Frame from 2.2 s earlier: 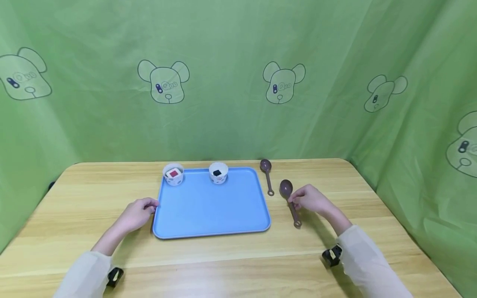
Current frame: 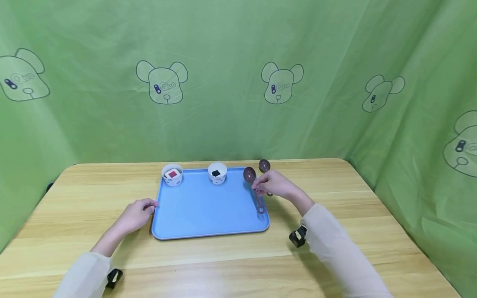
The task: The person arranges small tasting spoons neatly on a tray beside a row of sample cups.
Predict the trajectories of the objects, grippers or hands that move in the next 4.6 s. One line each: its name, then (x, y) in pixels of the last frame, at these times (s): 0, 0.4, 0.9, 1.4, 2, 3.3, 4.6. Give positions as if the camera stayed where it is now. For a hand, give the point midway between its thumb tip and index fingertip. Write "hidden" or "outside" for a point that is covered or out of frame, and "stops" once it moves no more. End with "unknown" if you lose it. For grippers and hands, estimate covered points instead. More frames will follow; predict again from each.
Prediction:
brown plastic spoon: (254, 190) (246, 189) (237, 186) (231, 186) (223, 184) (200, 187) (196, 192)
right hand: (267, 187) (259, 185) (250, 183) (244, 183) (235, 180) (213, 184) (210, 188)

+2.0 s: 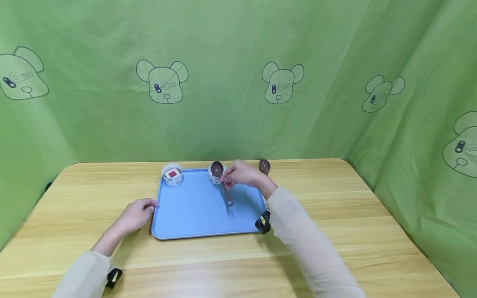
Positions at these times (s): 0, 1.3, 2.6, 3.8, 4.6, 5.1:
brown plastic spoon: (223, 184) (200, 187) (196, 191) stops
right hand: (235, 180) (213, 184) (210, 188) (212, 186) (224, 180) (238, 178)

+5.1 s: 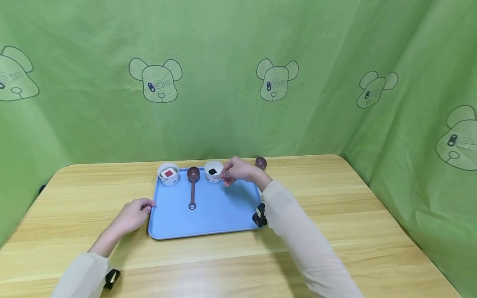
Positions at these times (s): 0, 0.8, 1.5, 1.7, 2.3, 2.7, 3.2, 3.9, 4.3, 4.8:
right hand: (234, 176) (247, 173) (255, 171) (257, 171) (265, 172) (268, 173) (273, 174) (282, 175) (281, 177) (278, 177)

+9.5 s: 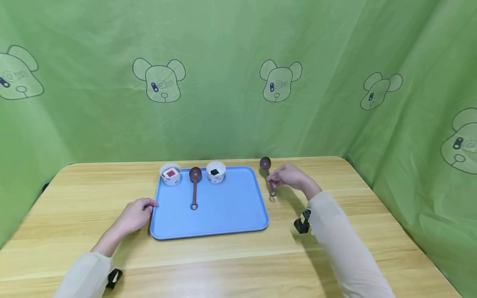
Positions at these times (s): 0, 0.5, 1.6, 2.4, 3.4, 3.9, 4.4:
brown plastic spoon: (268, 175) (266, 172) (247, 174) (237, 182) stops
right hand: (282, 178) (279, 175) (259, 177) (251, 183) (249, 186) (250, 187) (253, 184)

